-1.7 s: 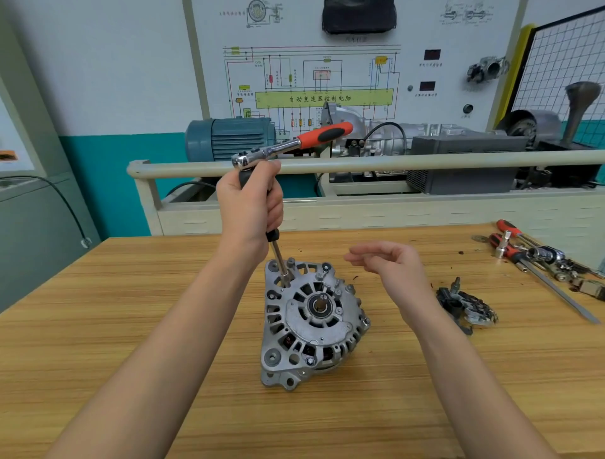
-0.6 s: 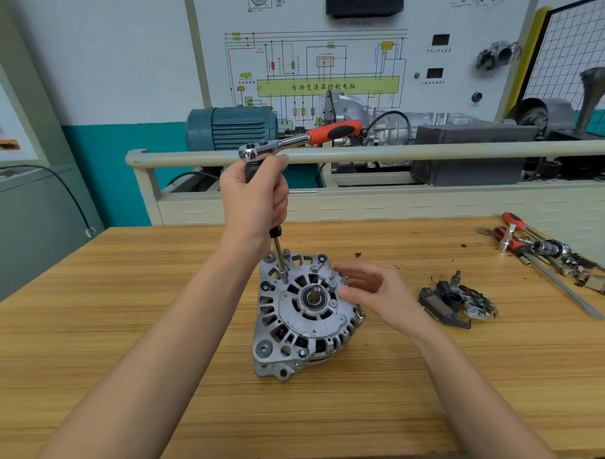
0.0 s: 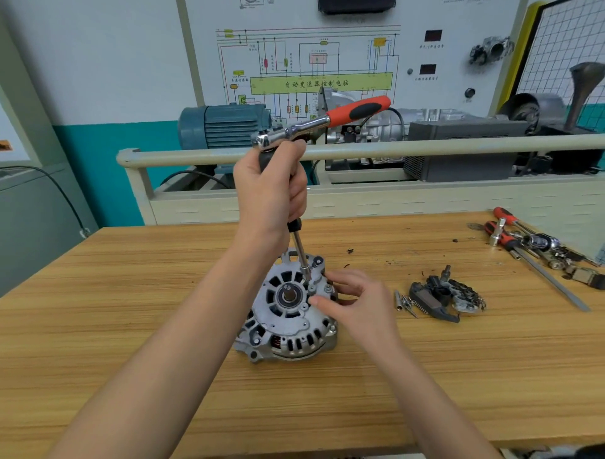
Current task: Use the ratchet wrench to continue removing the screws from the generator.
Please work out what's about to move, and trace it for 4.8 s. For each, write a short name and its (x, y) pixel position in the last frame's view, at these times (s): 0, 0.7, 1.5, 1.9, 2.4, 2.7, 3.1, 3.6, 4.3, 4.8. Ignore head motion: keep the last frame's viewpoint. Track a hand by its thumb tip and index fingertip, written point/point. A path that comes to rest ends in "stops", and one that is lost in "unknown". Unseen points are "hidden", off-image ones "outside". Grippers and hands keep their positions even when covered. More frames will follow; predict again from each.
red-handled ratchet wrench with socket extension: (304, 127) (334, 153) (368, 185) (391, 212) (415, 200) (435, 238) (428, 195) (435, 222) (416, 200) (351, 207)
silver generator (alternator): (286, 309) (288, 310) (297, 304) (297, 304) (297, 304) (297, 304) (297, 304) (297, 304) (294, 302) (295, 319)
left hand: (301, 149)/(287, 174) (329, 172)/(317, 200) (351, 197)/(341, 226) (373, 209)/(356, 232) (408, 237)/(389, 248) (397, 226)/(390, 239) (434, 250)/(416, 260) (404, 211)/(400, 227) (343, 316)/(318, 262) (333, 328)/(336, 246)
right hand: (307, 299)/(320, 268) (302, 309)/(320, 271) (478, 107)/(497, 178) (503, 172)/(521, 257) (487, 142)/(511, 194) (586, 234)/(576, 308) (458, 142)/(493, 179) (562, 221)/(562, 289) (514, 168)/(528, 223) (445, 148)/(470, 211)

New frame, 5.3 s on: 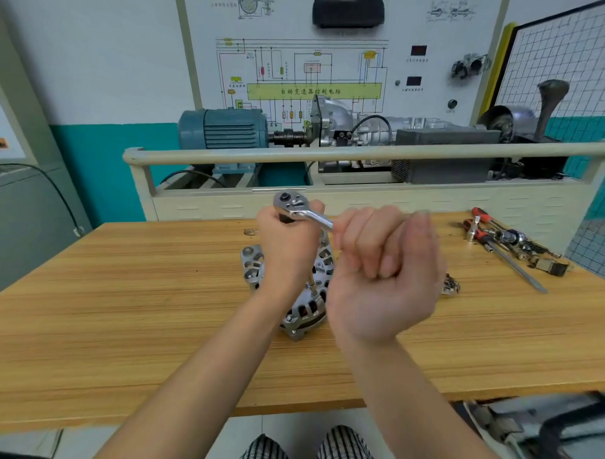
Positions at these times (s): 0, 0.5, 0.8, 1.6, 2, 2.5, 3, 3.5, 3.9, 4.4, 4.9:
red-handled ratchet wrench with socket extension: (320, 220) (361, 188) (367, 208) (380, 220) (378, 200) (371, 227) (387, 213) (346, 194) (337, 192) (339, 188) (326, 188)
left hand: (318, 214)/(305, 226) (370, 225)/(344, 240) (351, 215)/(341, 224) (357, 222)/(351, 234) (389, 243)/(369, 260) (353, 224)/(348, 234) (371, 219)/(361, 232) (337, 204)/(324, 219) (328, 205)/(312, 216) (326, 203)/(309, 213) (316, 202)/(302, 211)
right hand: (392, 209)/(384, 272) (409, 134)/(433, 172) (454, 168)/(461, 222) (465, 183)/(478, 237) (408, 143)/(443, 178) (469, 211)/(468, 273) (334, 298)/(341, 222) (303, 314)/(297, 255) (297, 316)/(295, 264) (290, 308)/(282, 252) (395, 129)/(386, 180)

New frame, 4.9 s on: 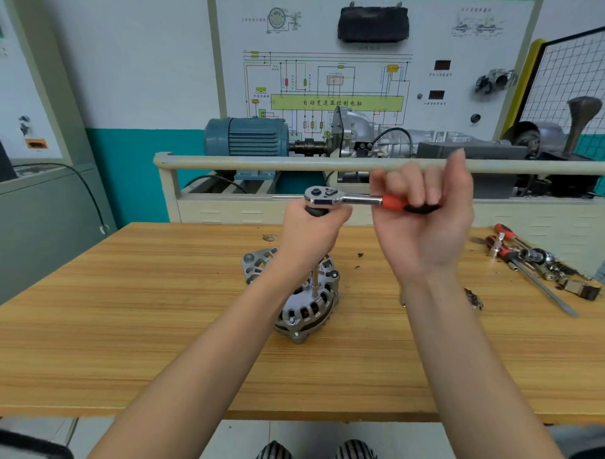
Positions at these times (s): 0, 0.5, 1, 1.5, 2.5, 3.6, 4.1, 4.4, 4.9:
red-handled ratchet wrench with socket extension: (357, 199) (339, 196) (346, 225) (365, 207) (394, 223) (396, 207) (391, 222) (392, 203) (389, 208)
left hand: (344, 212)/(332, 219) (351, 231)/(331, 243) (345, 225)/(330, 234) (375, 237)/(351, 250) (371, 222)/(371, 232) (404, 252)/(383, 261) (371, 231)/(368, 241) (397, 245)/(376, 250) (393, 247)/(373, 255)
right hand: (433, 145)/(421, 194) (393, 140)/(410, 183) (427, 201)/(419, 261) (407, 148)/(429, 190) (475, 198)/(478, 248) (421, 159)/(451, 190) (474, 185)/(482, 235) (423, 157)/(452, 190) (433, 163)/(458, 199)

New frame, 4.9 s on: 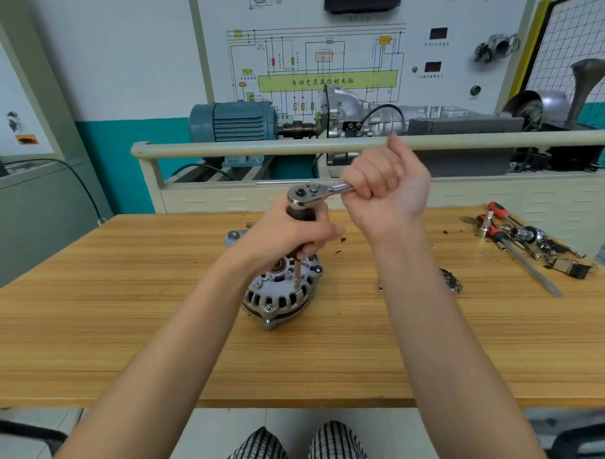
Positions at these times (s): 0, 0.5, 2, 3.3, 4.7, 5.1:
red-handled ratchet wrench with socket extension: (334, 189) (329, 205) (347, 195) (340, 180) (351, 184) (333, 196)
left hand: (342, 231)/(316, 240) (316, 211)/(307, 217) (337, 208)/(322, 218) (348, 223)/(318, 231) (359, 241)/(327, 243) (320, 206)/(313, 211)
right hand: (382, 137)/(401, 176) (415, 184)/(394, 240) (420, 162)/(422, 207) (373, 134)/(393, 166) (371, 133)/(396, 163) (419, 175)/(397, 229)

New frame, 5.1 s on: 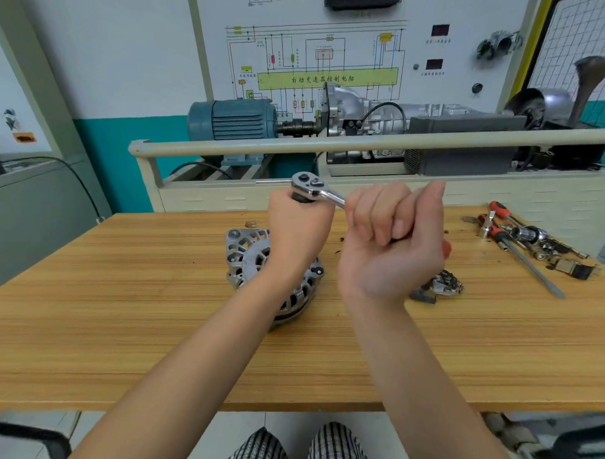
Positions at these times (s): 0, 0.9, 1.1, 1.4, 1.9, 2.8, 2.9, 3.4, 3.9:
red-handled ratchet wrench with socket extension: (332, 197) (341, 187) (345, 181) (318, 197) (340, 181) (331, 196) (334, 193) (341, 187) (361, 183)
left hand: (319, 206)/(312, 212) (343, 224)/(331, 232) (349, 217)/(319, 229) (309, 209)/(304, 214) (335, 206)/(319, 214) (317, 205)/(310, 213) (328, 210)/(316, 217) (328, 201)/(317, 207) (364, 230)/(334, 234)
right hand: (420, 176)/(397, 232) (404, 140)/(419, 184) (386, 134)/(406, 170) (402, 172)/(388, 233) (397, 143)/(408, 180) (415, 175)/(397, 232) (422, 161)/(408, 220) (419, 154)/(414, 203) (392, 140)/(412, 177)

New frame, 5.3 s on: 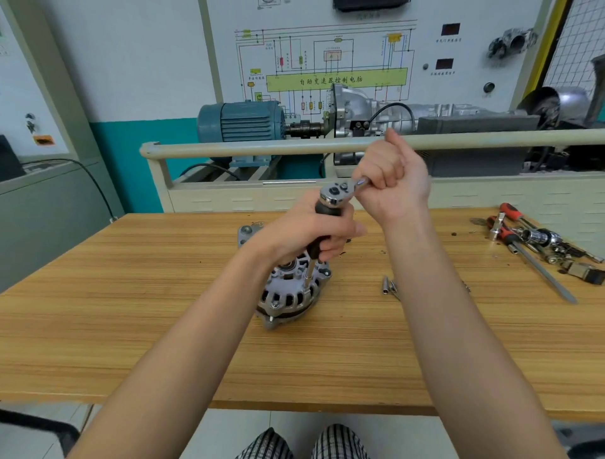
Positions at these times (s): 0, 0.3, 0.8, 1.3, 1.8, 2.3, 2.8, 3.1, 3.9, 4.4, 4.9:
red-handled ratchet wrench with socket extension: (357, 185) (351, 191) (358, 181) (353, 189) (343, 189) (350, 184) (339, 182) (345, 182) (351, 182) (352, 183) (338, 195)
left hand: (361, 236)/(335, 239) (336, 202)/(331, 213) (365, 226)/(334, 230) (351, 223)/(332, 231) (331, 196)/(319, 206) (354, 226)/(327, 227) (343, 211)/(323, 215) (350, 220)/(320, 224) (352, 214)/(321, 219) (353, 216)/(333, 224) (327, 204)/(317, 211)
right hand: (386, 136)/(409, 169) (427, 164)/(426, 207) (392, 137)/(415, 172) (419, 153)/(429, 195) (422, 160)/(415, 208) (387, 135)/(408, 170) (414, 138)/(417, 187) (394, 139)/(412, 176) (402, 148)/(416, 185) (404, 141)/(420, 179) (421, 171)/(397, 227)

